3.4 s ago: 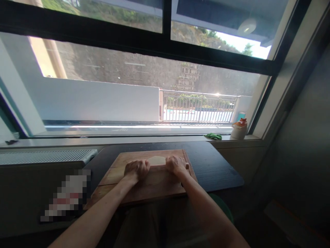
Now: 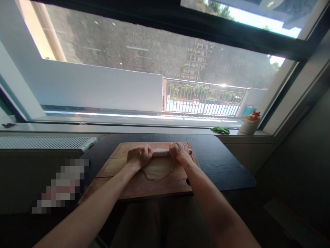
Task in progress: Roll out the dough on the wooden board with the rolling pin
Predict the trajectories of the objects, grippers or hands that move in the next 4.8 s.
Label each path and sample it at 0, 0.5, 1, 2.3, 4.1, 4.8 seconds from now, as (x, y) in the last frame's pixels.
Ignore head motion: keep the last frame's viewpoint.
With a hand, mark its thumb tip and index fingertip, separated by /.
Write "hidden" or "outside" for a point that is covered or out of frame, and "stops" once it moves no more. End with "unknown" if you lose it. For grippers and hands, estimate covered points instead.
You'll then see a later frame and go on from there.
wooden rolling pin with red label: (161, 153) (161, 153) (161, 153) (154, 158) (170, 163) (174, 162)
right hand: (173, 145)/(173, 151) (173, 146)/(173, 150) (172, 143)/(173, 149) (154, 140)/(158, 142) (183, 175)/(181, 166) (188, 173)/(187, 165)

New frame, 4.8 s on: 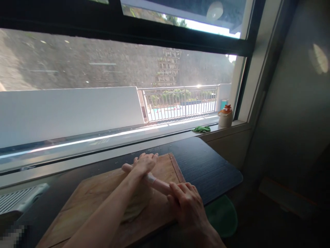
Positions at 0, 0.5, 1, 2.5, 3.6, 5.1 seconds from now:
wooden rolling pin with red label: (156, 184) (152, 189) (156, 185) (151, 181) (149, 177) (140, 177)
left hand: (156, 158)/(154, 158) (150, 166)/(146, 161) (154, 158)/(151, 156) (143, 165)/(144, 170) (145, 162)/(143, 164) (127, 175)/(125, 170)
right hand: (171, 195)/(169, 185) (172, 202)/(167, 192) (173, 197)/(168, 189) (174, 179)/(169, 178) (169, 174)/(167, 176) (152, 163)/(155, 166)

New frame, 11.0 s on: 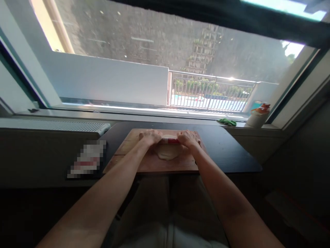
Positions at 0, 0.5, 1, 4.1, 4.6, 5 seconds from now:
wooden rolling pin with red label: (169, 141) (169, 145) (168, 140) (168, 140) (167, 147) (168, 139)
right hand: (179, 133)/(181, 136) (179, 139)/(181, 142) (179, 133)/(180, 137) (178, 138)/(179, 142) (178, 151)/(179, 143) (178, 134)/(180, 139)

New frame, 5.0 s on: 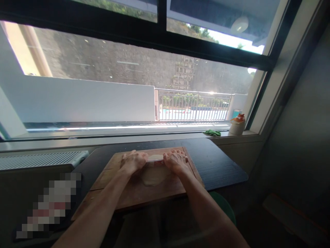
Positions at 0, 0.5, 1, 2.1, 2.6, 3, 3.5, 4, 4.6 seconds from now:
wooden rolling pin with red label: (155, 161) (155, 170) (156, 168) (158, 164) (156, 169) (157, 162) (154, 175) (157, 170) (157, 171)
right hand: (165, 154)/(168, 158) (168, 172)/(170, 163) (168, 165)/(169, 166) (168, 155)/(171, 159) (169, 163)/(171, 163) (169, 153)/(170, 157) (170, 178)/(170, 178) (171, 172)/(170, 172) (171, 173)/(171, 177)

